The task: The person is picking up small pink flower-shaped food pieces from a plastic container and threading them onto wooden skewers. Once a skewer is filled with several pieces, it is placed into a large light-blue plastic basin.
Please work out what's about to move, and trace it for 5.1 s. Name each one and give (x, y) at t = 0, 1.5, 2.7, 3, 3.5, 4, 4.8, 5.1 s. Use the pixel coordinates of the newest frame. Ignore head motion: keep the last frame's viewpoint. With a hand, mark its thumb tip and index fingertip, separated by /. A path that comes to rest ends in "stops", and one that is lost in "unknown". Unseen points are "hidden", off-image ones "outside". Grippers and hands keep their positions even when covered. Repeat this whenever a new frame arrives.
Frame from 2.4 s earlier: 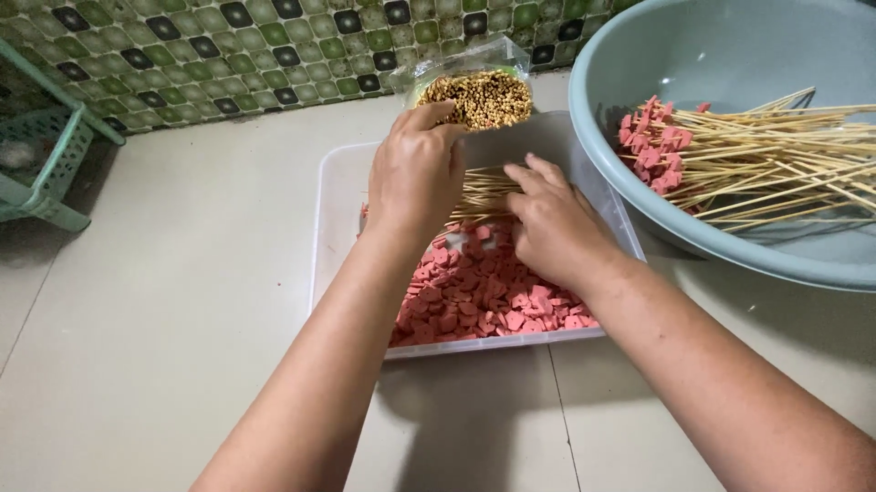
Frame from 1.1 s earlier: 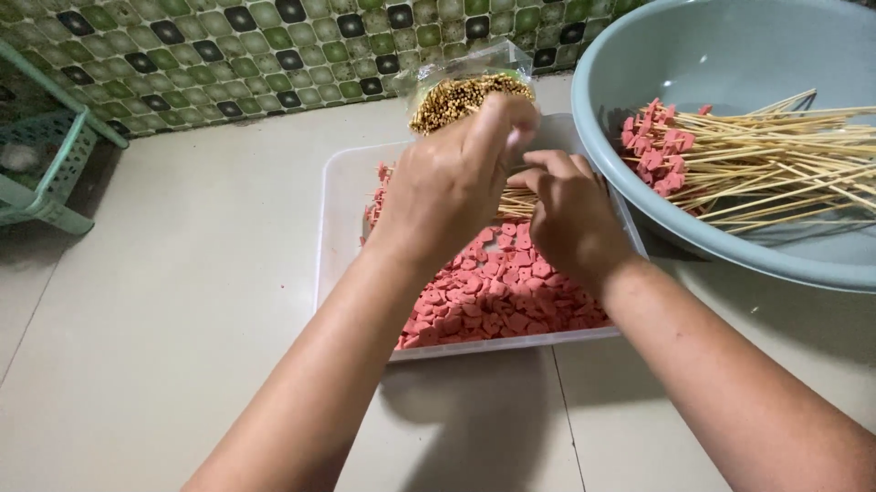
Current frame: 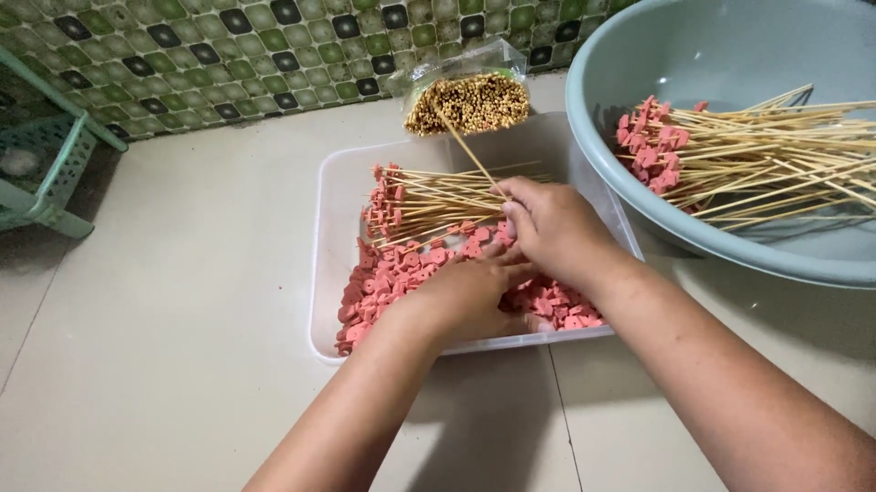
wooden skewer: (476, 161) (480, 174) (479, 191) (475, 190) (476, 193) (481, 194) hidden hidden
left hand: (541, 328)/(538, 273) (502, 282)/(503, 279) (406, 181)/(401, 171) (394, 176)/(387, 164) (408, 175)/(394, 159) (412, 181)/(404, 163) (399, 190)/(398, 170) (409, 196)/(408, 173)
right hand: (508, 209)/(489, 195) (513, 202)/(492, 198) (507, 216)/(479, 198) (510, 221)/(481, 208) (507, 221)/(483, 211) (499, 214)/(487, 207) (510, 235)/(502, 202) (499, 237)/(500, 198)

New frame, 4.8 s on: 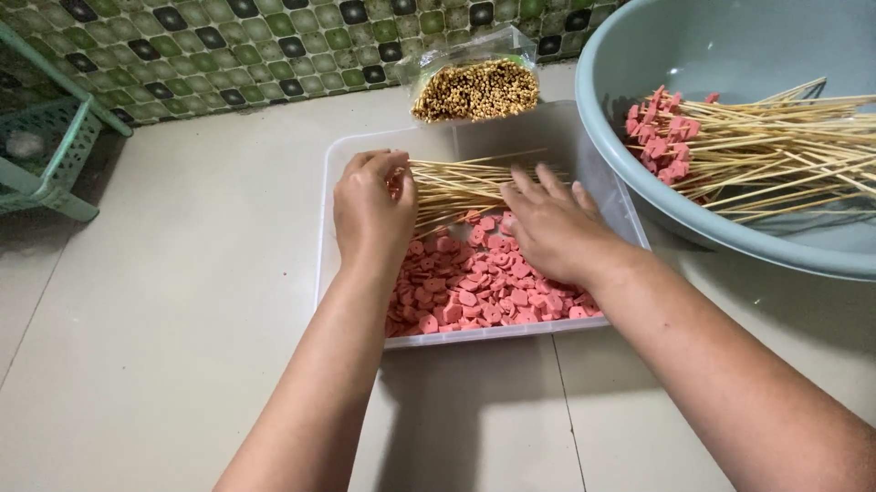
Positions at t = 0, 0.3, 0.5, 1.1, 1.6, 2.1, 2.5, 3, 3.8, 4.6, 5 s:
wooden skewer: hidden hidden hidden hidden hidden hidden (477, 159) (478, 179) (498, 159) (494, 221) (497, 216)
left hand: (402, 179)/(402, 159) (412, 185)/(412, 162) (426, 184)/(426, 153) (448, 126)/(455, 120) (454, 102)/(452, 105) (497, 85)/(505, 107) (537, 201)/(534, 205) (520, 243)/(530, 236) (523, 282)/(531, 274) (496, 291)/(477, 272) (473, 267)/(481, 258)
right hand: (514, 227)/(506, 194) (502, 229)/(505, 190) (503, 227)/(506, 182) (513, 221)/(505, 165) (504, 218)/(504, 162) (525, 195)/(495, 181) (539, 155)/(520, 145) (554, 148)/(525, 152) (516, 211)/(494, 181) (549, 236)/(505, 226) (549, 230)/(501, 221)

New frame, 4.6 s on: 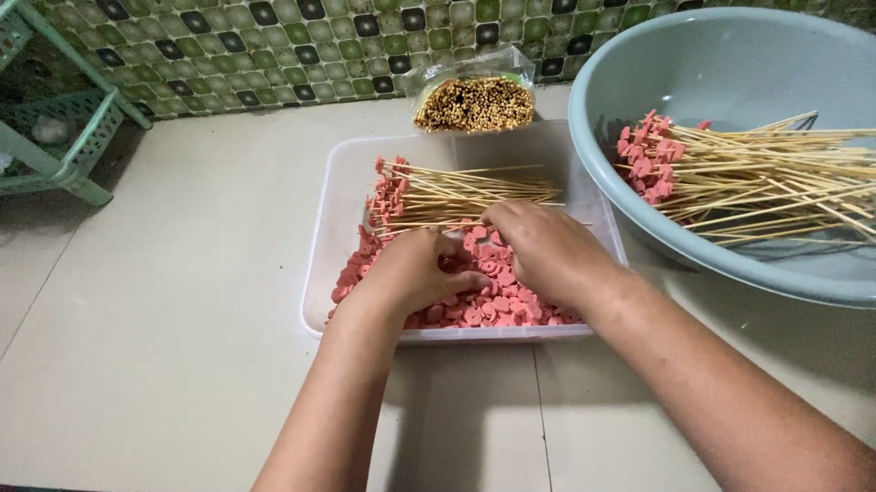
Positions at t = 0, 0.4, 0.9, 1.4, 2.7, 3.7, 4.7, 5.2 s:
wooden skewer: (486, 223) (488, 218) (479, 216) (468, 212) (469, 215) stops
left hand: (483, 289)/(467, 272) (463, 265)/(471, 257) (450, 262)/(457, 246) (401, 227)/(394, 205) (385, 214)/(388, 200) (413, 222)/(418, 204) (409, 220)/(413, 212) (396, 215)/(398, 208)
right hand: (537, 241)/(496, 229) (537, 234)/(492, 223) (531, 233)/(493, 224) (518, 234)/(478, 216) (521, 239)/(473, 219) (503, 232)/(505, 218) stops

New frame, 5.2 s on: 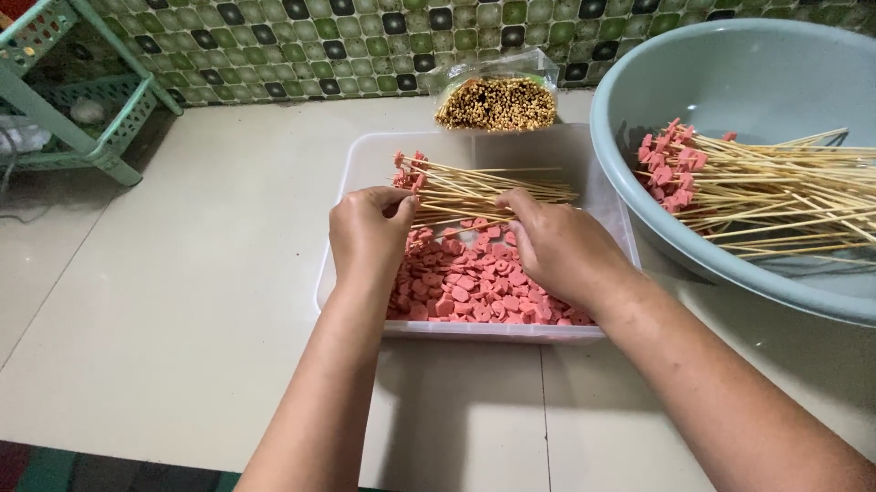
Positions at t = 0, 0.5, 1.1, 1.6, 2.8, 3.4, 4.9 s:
left hand: (409, 207)/(411, 201) (421, 214)/(420, 201) (423, 212)/(399, 185) (448, 185)/(431, 152) (448, 113)/(446, 99) (432, 111)/(446, 116) (513, 257)/(501, 251)
right hand: (517, 229)/(512, 217) (520, 233)/(507, 209) (522, 252)/(519, 250) (525, 247)/(521, 247) (538, 238)/(525, 235) (548, 228)/(538, 225) (541, 200)/(518, 195)

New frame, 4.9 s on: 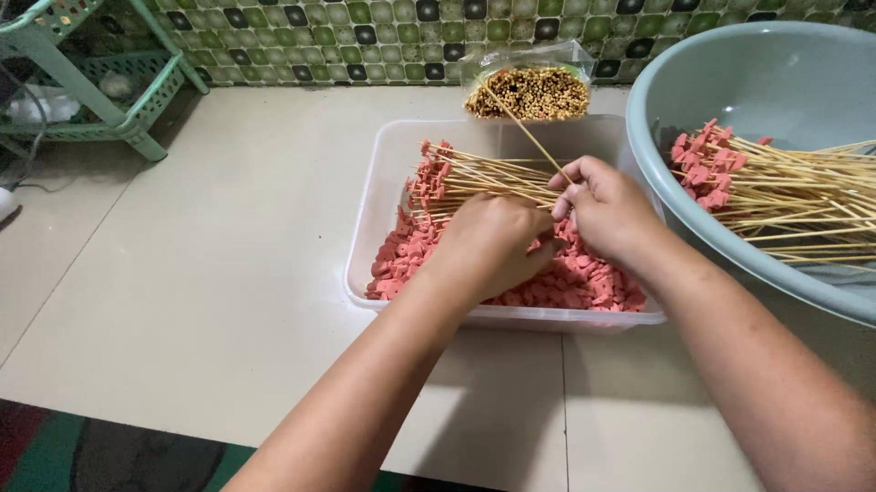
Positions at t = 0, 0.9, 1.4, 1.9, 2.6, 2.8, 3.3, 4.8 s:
wooden skewer: (542, 150) (530, 203) (528, 206) (527, 208) (508, 189) (499, 187) (498, 185) (502, 211)
left hand: (547, 245)/(534, 240) (519, 252)/(516, 222) (518, 257)/(516, 244) (513, 250)/(521, 239) (431, 186)/(435, 173) (427, 183)/(427, 170) (422, 179)/(421, 166) (433, 185)/(436, 177)
right hand: (576, 190)/(552, 185) (569, 199)/(557, 197) (564, 203)/(554, 206) (560, 205)/(553, 207) (544, 204)/(534, 205) stops

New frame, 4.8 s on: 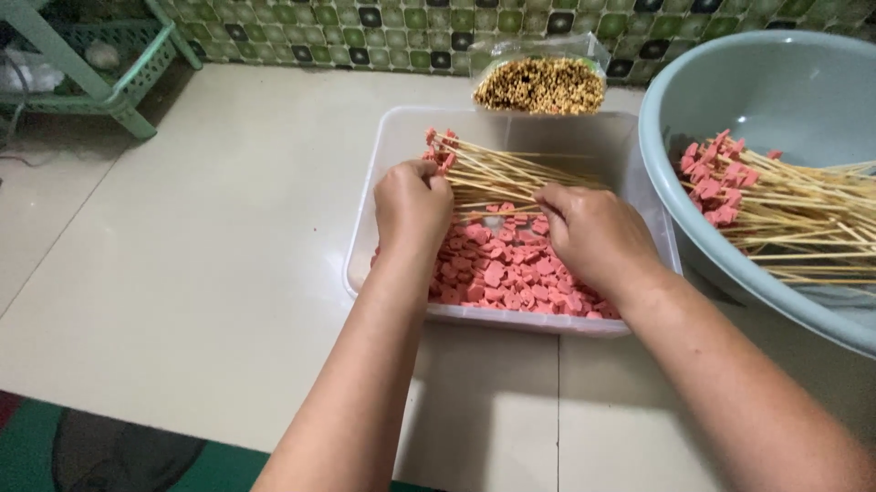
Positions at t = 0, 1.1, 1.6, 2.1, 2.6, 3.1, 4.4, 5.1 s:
left hand: (434, 184)/(437, 174) (457, 193)/(438, 168) stops

